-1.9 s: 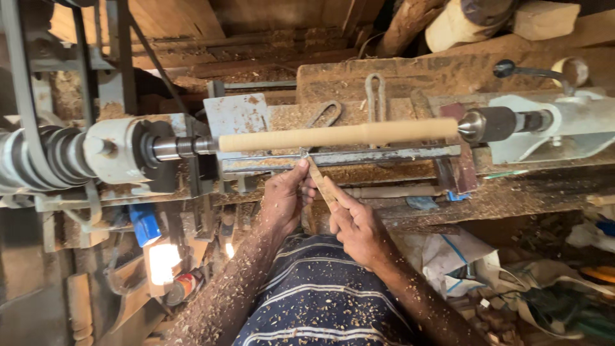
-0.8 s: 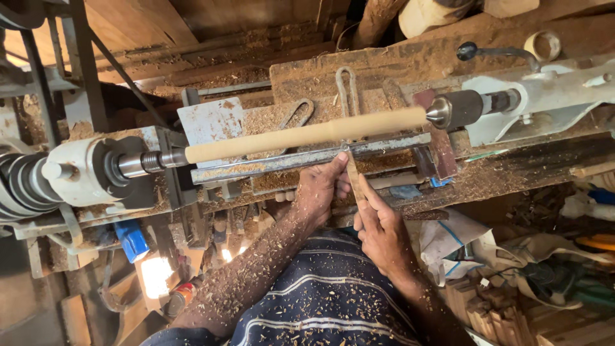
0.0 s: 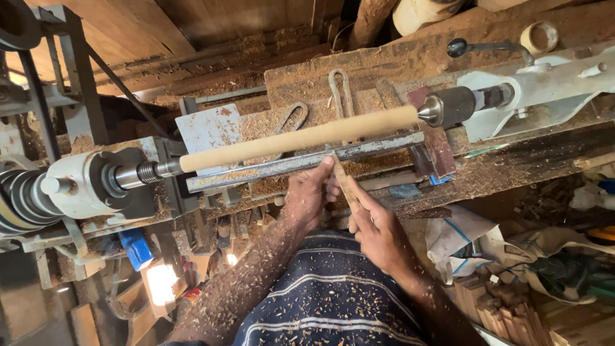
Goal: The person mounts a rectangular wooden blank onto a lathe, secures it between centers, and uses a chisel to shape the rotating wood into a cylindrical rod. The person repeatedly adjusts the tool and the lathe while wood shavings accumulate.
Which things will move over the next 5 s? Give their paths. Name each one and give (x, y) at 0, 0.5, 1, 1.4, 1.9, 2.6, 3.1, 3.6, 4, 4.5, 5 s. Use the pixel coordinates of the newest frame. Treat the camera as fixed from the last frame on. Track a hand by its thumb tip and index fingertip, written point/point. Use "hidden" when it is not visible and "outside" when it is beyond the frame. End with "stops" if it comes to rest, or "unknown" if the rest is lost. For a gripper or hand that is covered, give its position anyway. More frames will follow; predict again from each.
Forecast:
flat metal chisel: (347, 185) (357, 183) (352, 184) (358, 184) (361, 181) (354, 183) (367, 181) (364, 179) (351, 180) (345, 179) (357, 180)
left hand: (330, 161)/(337, 176) (339, 159)/(348, 173) (332, 159)/(343, 173) (342, 160)/(349, 174) (343, 159)/(353, 172) (337, 159)/(346, 173) (352, 157)/(360, 172) (347, 156)/(356, 171) (335, 159)/(344, 173) (327, 160)/(337, 171) (341, 156)/(350, 169)
right hand: (354, 206)/(352, 178) (364, 202)/(361, 176) (362, 201)/(356, 174) (364, 203)/(362, 178) (370, 200)/(366, 175) (364, 202)/(359, 177) (373, 201)/(371, 175) (372, 199)/(369, 173) (361, 200)/(357, 174) (359, 199)/(351, 171) (363, 199)/(361, 173)

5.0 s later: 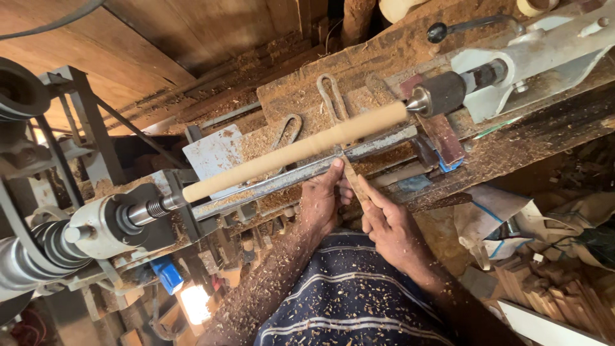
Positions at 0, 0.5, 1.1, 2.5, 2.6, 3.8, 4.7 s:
flat metal chisel: (357, 185) (341, 188) (350, 188) (371, 179) (369, 181) (374, 174) (385, 173)
left hand: (337, 164)/(348, 175) (320, 170)/(331, 181) (333, 167)/(340, 176) (350, 161)/(365, 166) (347, 162)/(361, 169) (352, 157)/(363, 166) (367, 155)/(377, 164)
right hand: (363, 204)/(359, 178) (357, 207)/(345, 180) (358, 208)/(354, 182) (384, 197)/(374, 171) (383, 197)/(372, 171) (390, 193)/(378, 164) (397, 193)/(390, 168)

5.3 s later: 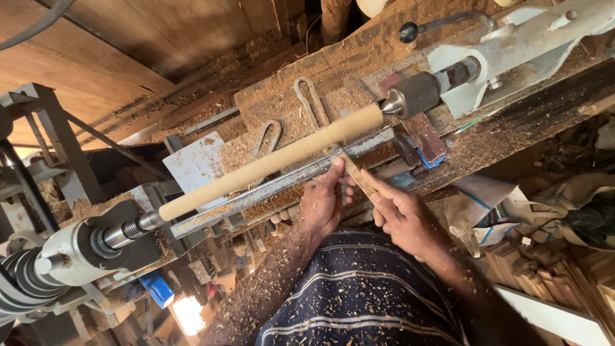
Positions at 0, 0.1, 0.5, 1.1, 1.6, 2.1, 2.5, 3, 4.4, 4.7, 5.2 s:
flat metal chisel: (360, 180) (362, 179) (369, 179) (365, 178) (374, 177) (363, 176) (363, 175) (361, 175) (375, 174) stops
left hand: (339, 162)/(350, 171) (342, 162)/(353, 171) (349, 159)/(361, 169) (347, 160)/(358, 172) (354, 157)/(365, 167) (342, 160)/(354, 170) (346, 159)/(358, 170) (343, 160)/(354, 170) (358, 155)/(368, 165) stops
right hand: (374, 198)/(364, 171) (375, 199)/(366, 173) (379, 197)/(372, 173) (376, 199)/(369, 175) (383, 196)/(376, 170) (378, 195)/(368, 168) (374, 197)/(369, 171) (373, 197)/(366, 171) (384, 195)/(379, 169) stops

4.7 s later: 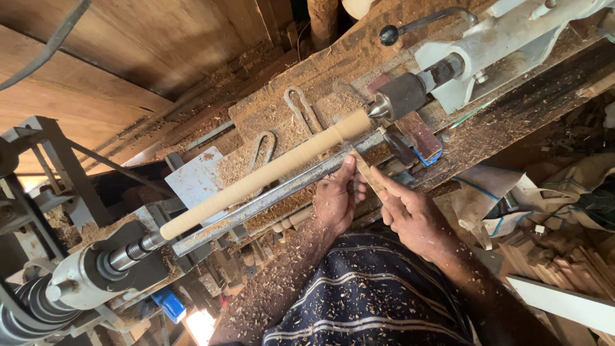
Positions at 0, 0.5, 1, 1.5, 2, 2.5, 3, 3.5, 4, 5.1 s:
flat metal chisel: (371, 179) (370, 179) (374, 174) (376, 178) (377, 178) (375, 175) (378, 170) (372, 174) (360, 181) (377, 166)
left hand: (349, 160)/(361, 169) (350, 162)/(361, 171) (352, 159)/(364, 168) (357, 159)/(366, 166) (353, 161)/(363, 173) (356, 157)/(364, 166) (359, 152)/(368, 166) (350, 157)/(359, 172) (337, 164)/(348, 178) (357, 153)/(368, 170)
right hand: (382, 195)/(372, 170) (382, 198)/(373, 173) (386, 193)/(375, 169) (387, 197)/(378, 171) (391, 196)/(378, 168) (383, 193)/(376, 168) (385, 187)/(379, 164) (384, 192)/(374, 165) (374, 199)/(362, 171) (395, 186)/(383, 158)

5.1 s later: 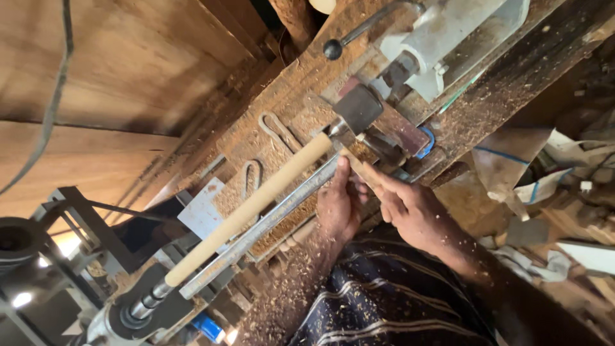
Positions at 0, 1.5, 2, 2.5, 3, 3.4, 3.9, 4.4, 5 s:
flat metal chisel: (362, 172) (385, 173) (381, 166) (373, 164) (388, 158) (370, 168) (355, 183) (384, 164) (399, 151)
left hand: (341, 162)/(357, 176) (367, 156)/(377, 162) (362, 150)/(376, 157) (359, 154)/(372, 160) (370, 144)/(382, 150) (355, 158)/(366, 164) (338, 173)/(350, 179) (366, 151)/(380, 159) (383, 137)/(395, 147)
right hand: (381, 192)/(364, 165) (397, 196)/(385, 163) (392, 183)/(378, 158) (390, 183)/(376, 157) (401, 174)/(388, 151) (387, 186)/(374, 163) (369, 203)/(356, 180) (398, 184)/(386, 157) (414, 173)/(403, 143)

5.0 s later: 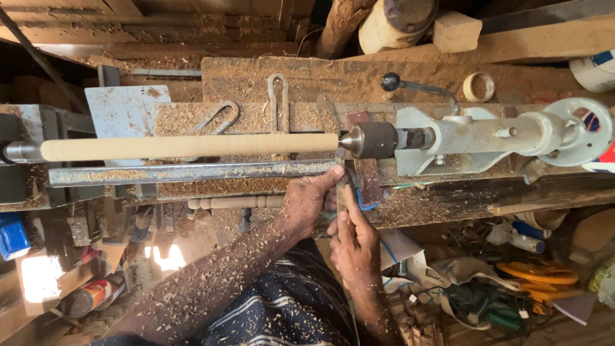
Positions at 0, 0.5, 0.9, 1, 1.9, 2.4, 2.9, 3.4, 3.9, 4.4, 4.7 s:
flat metal chisel: (341, 192) (335, 193) (309, 193) (302, 194) (250, 199) (234, 200) (206, 201) (184, 204) (151, 205) (121, 207) (103, 208)
left hand: (338, 172)/(340, 186) (328, 173)/(333, 186) (302, 175)/(306, 189) (295, 176)/(300, 189) (243, 181)/(249, 191) (226, 183)/(232, 195) (200, 182)/(207, 192) (178, 184)/(185, 196) (142, 185)/(152, 197) (108, 187)/(117, 199) (88, 189)/(97, 201)
right hand: (341, 217)/(348, 188) (336, 217)/(339, 190) (312, 218)/(313, 192) (304, 218)/(305, 191) (251, 224)/(255, 196) (233, 227)/(240, 199) (204, 227)/(212, 199) (181, 230)/(192, 201) (148, 231)/(160, 202) (121, 234)/(133, 204) (106, 234)/(114, 203)

